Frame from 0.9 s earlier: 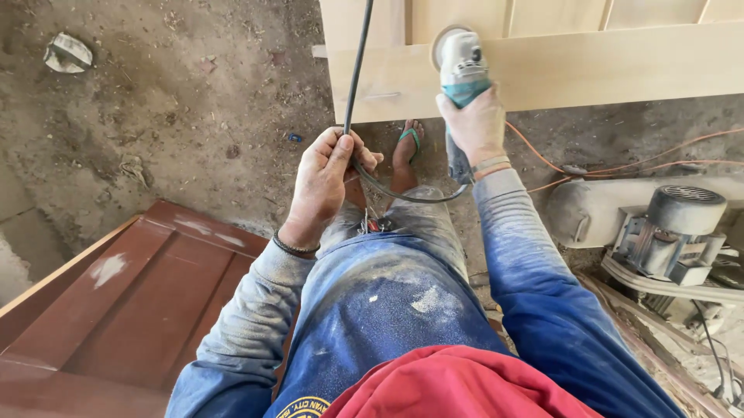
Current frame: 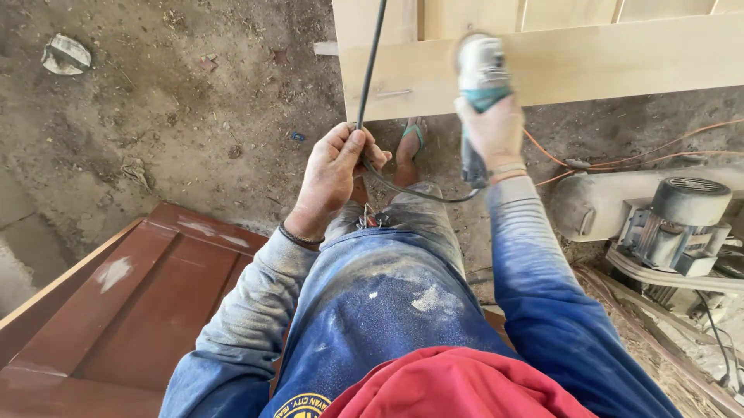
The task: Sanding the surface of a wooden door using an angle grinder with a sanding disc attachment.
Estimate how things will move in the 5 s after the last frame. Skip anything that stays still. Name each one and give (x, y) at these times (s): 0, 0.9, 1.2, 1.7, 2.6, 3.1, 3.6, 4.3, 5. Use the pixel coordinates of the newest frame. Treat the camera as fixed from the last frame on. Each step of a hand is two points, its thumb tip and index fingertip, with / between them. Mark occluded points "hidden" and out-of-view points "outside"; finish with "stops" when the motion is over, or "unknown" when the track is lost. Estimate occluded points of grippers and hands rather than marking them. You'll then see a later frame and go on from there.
teal and silver angle grinder: (485, 88) (370, 115) (395, 113) (452, 61) (303, 76) (366, 34) (557, 51) (495, 61) (431, 70)
black power cord: (360, 121) (337, 110) (328, 121) (315, 122) (247, 95) (290, 51) (415, 81) (405, 93) (365, 80)
left hand: (359, 132)/(371, 141) (336, 116)/(348, 128) (330, 127)/(343, 136) (321, 132)/(335, 142) (252, 104)/(271, 109) (293, 60)/(312, 73) (422, 101)/(409, 101) (407, 130)/(399, 130) (380, 99)/(364, 107)
right hand: (460, 100)/(493, 94) (367, 144)/(399, 107) (386, 138)/(416, 113) (434, 77)/(466, 60) (301, 100)/(327, 69) (363, 62)/(392, 32) (534, 64)/(570, 56) unknown

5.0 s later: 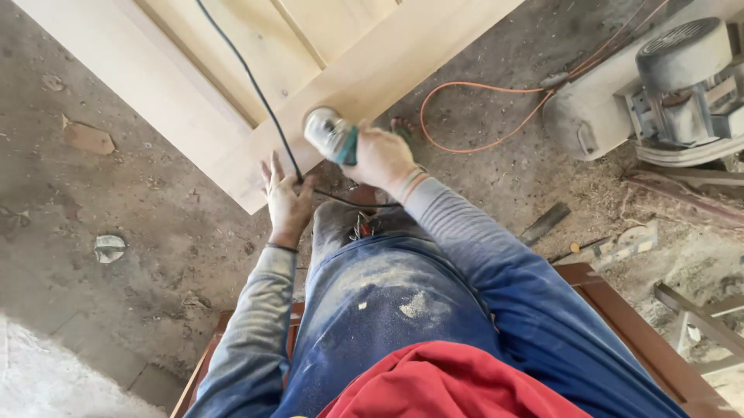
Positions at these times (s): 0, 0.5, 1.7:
teal and silver angle grinder: (338, 142) (463, 114) (365, 70)
black power cord: (295, 168) (361, 163) (267, 178)
left hand: (315, 179)/(305, 190) (377, 178)/(366, 179) (285, 189)/(276, 196)
right hand: (348, 165)/(367, 134) (449, 137)/(481, 119) (347, 92)/(384, 72)

